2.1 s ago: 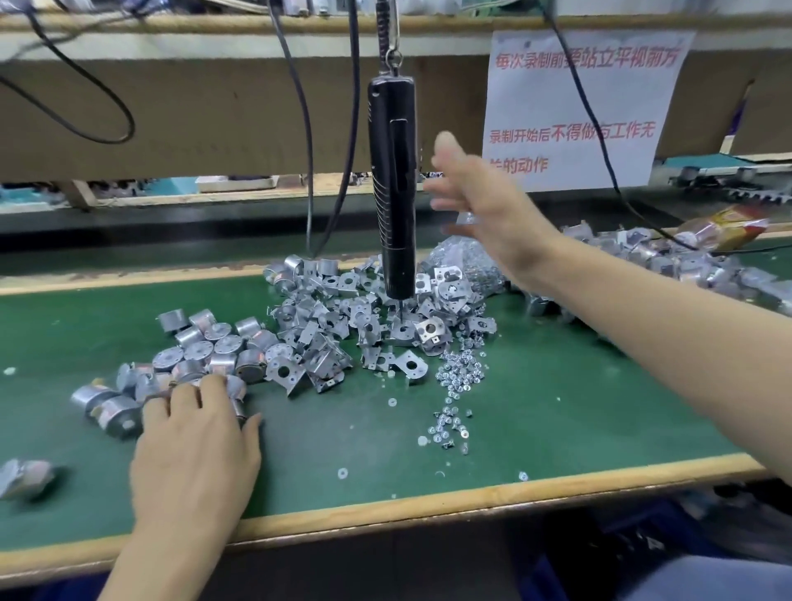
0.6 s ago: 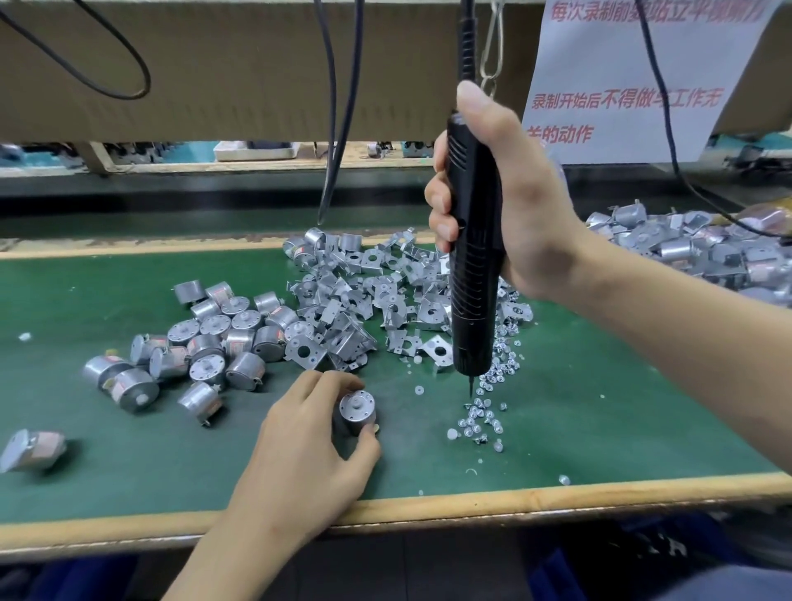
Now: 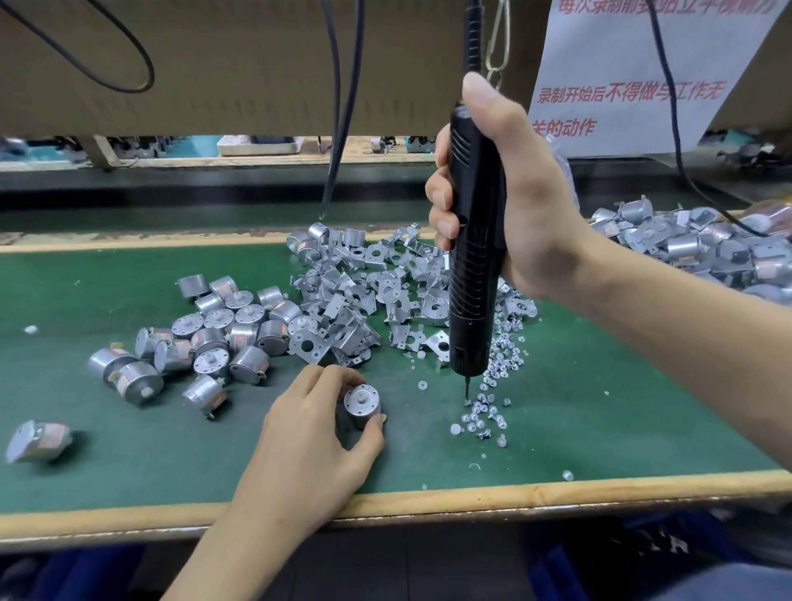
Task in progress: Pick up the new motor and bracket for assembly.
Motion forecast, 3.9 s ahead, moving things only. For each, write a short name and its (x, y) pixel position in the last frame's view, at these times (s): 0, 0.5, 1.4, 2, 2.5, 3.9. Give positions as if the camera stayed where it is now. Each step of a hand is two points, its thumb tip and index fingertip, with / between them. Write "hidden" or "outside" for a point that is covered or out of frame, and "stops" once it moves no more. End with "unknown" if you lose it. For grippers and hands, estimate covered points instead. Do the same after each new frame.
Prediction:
black electric screwdriver: (474, 242) (474, 243) (437, 225) (407, 177) (394, 164) (379, 194)
metal mounting bracket: hidden hidden hidden (316, 394) (319, 400) (366, 402)
left hand: (377, 420)/(367, 397) (378, 418)/(368, 395) (316, 374)/(320, 326) (350, 394)/(305, 379) (331, 409)/(339, 365) (372, 424)/(368, 373)
right hand: (457, 92)/(441, 173) (456, 93)/(440, 173) (417, 76)/(398, 148) (406, 97)/(369, 149) (414, 162)/(351, 222) (418, 188)/(328, 255)

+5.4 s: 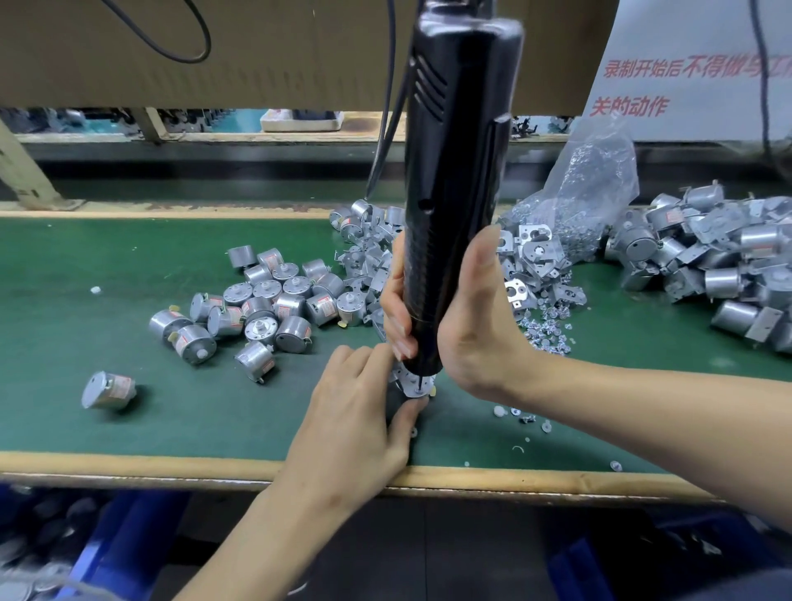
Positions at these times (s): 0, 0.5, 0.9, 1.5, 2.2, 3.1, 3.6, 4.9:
black electric screwdriver: (448, 192) (450, 185) (479, 155) (536, 180) (540, 192) (535, 196) (530, 197) (525, 213)
left hand: (418, 399)/(400, 377) (421, 400)/(404, 366) (431, 400)/(415, 354) (421, 381)/(418, 343) (423, 382)/(415, 347) (423, 383)/(415, 347) (422, 383)/(414, 347) (432, 401)/(414, 347)
right hand: (458, 206)/(385, 284) (482, 209)/(392, 264) (528, 158)/(423, 231) (595, 167)/(486, 242) (592, 186)/(490, 254) (591, 195)/(483, 260) (587, 196)/(477, 264) (576, 229)/(460, 284)

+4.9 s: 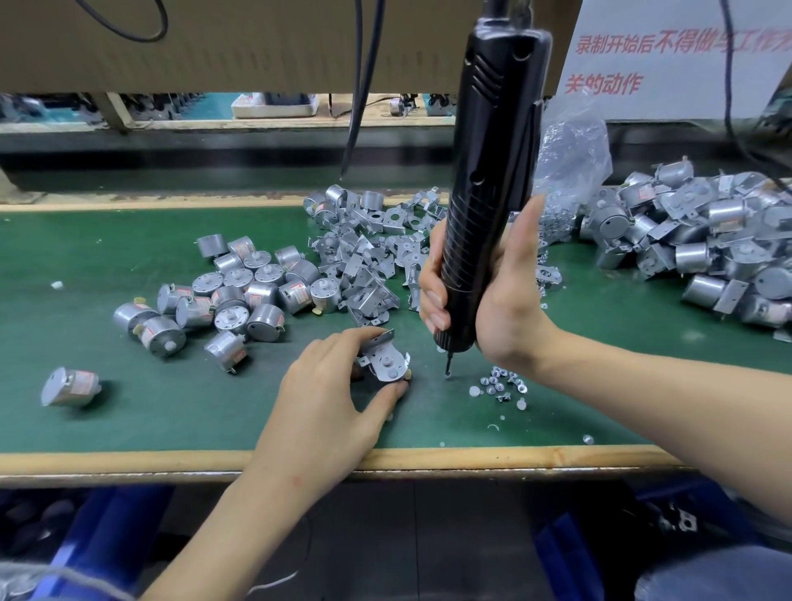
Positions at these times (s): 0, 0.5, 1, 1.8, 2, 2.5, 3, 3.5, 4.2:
black electric screwdriver: (488, 186) (491, 187) (478, 186) (406, 144) (398, 151) (397, 153) (387, 148) (389, 124) (472, 63)
silver cylindrical motor: (389, 369) (389, 371) (391, 370) (393, 372) (393, 371) (393, 372) (394, 372) (394, 371) (438, 293)
metal mounting bracket: (385, 357) (385, 358) (386, 357) (389, 359) (390, 359) (390, 360) (390, 360) (390, 359) (425, 291)
left hand: (407, 384)/(388, 331) (407, 384)/(388, 332) (406, 389)/(387, 337) (404, 387)/(387, 337) (405, 386)/(388, 336) (404, 383)/(387, 335) (405, 384)/(388, 339) (407, 384)/(391, 338) (384, 354)/(351, 295)
right hand: (537, 200)/(428, 263) (538, 202)/(434, 261) (526, 194)/(426, 263) (451, 118)/(358, 220) (430, 152)/(349, 228) (432, 155)/(351, 234) (417, 163)/(353, 243) (391, 174)/(359, 214) (445, 281)/(438, 275)

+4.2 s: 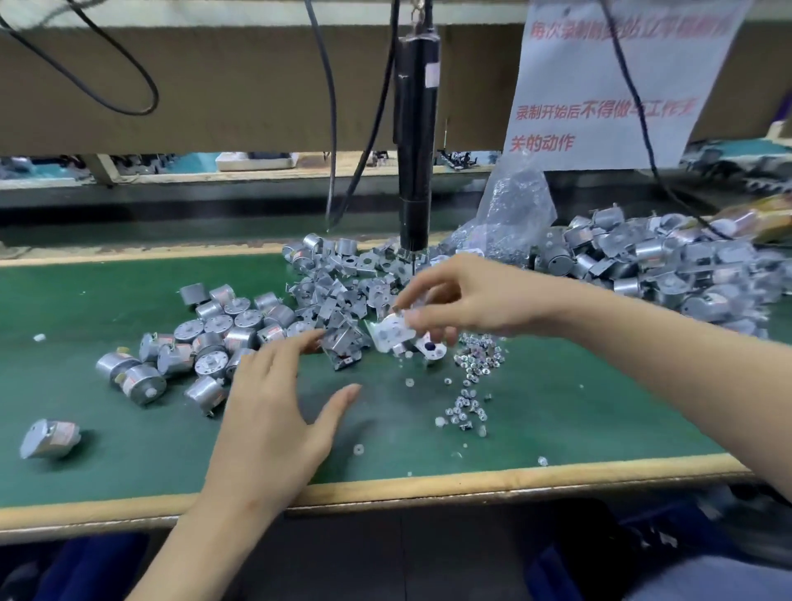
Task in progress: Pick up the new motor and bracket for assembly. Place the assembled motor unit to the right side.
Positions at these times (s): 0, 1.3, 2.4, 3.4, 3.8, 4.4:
black electric screwdriver: (416, 142) (364, 167) (428, 241) (432, 232) stops
left hand: (353, 391)/(322, 338) (388, 412)/(378, 379) stops
right hand: (405, 322)/(400, 316) (372, 218)/(361, 187) (473, 197)/(400, 272) (472, 190)/(409, 265) (477, 186)/(412, 262) (471, 191)/(411, 267)

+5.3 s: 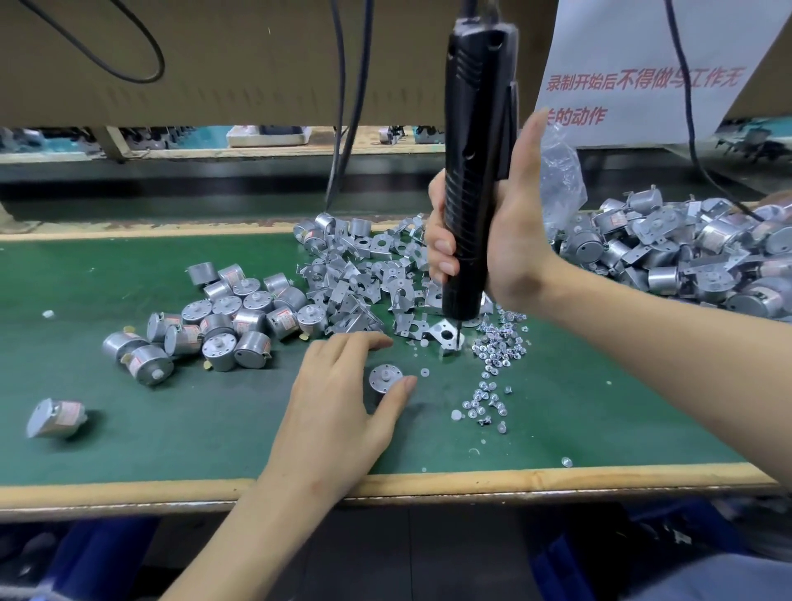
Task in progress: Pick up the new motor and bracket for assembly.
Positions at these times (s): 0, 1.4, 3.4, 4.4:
black electric screwdriver: (474, 171) (409, 158) (379, 202) (492, 234)
metal mounting bracket: hidden (378, 361) (385, 381) (382, 369)
left hand: (408, 382)/(390, 348) (385, 384)/(362, 367) (399, 396)/(378, 360) (386, 377)/(381, 359)
right hand: (524, 129)/(444, 219) (461, 111)/(378, 215) (435, 149)/(343, 267) (544, 210)/(452, 284)

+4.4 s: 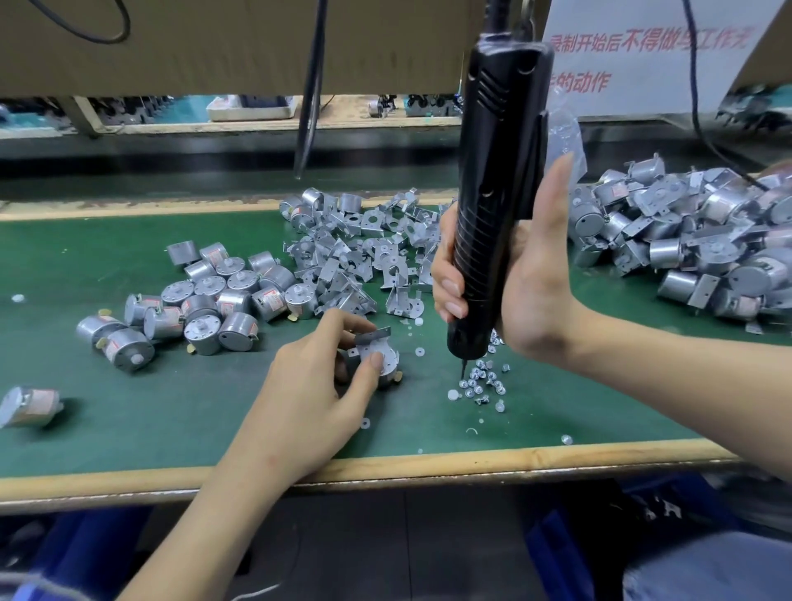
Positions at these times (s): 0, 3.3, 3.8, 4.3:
black electric screwdriver: (491, 198) hidden hidden (412, 136)
left hand: (379, 356)/(373, 338) (375, 361)/(365, 358) (371, 357)/(369, 351) (374, 353)/(365, 323)

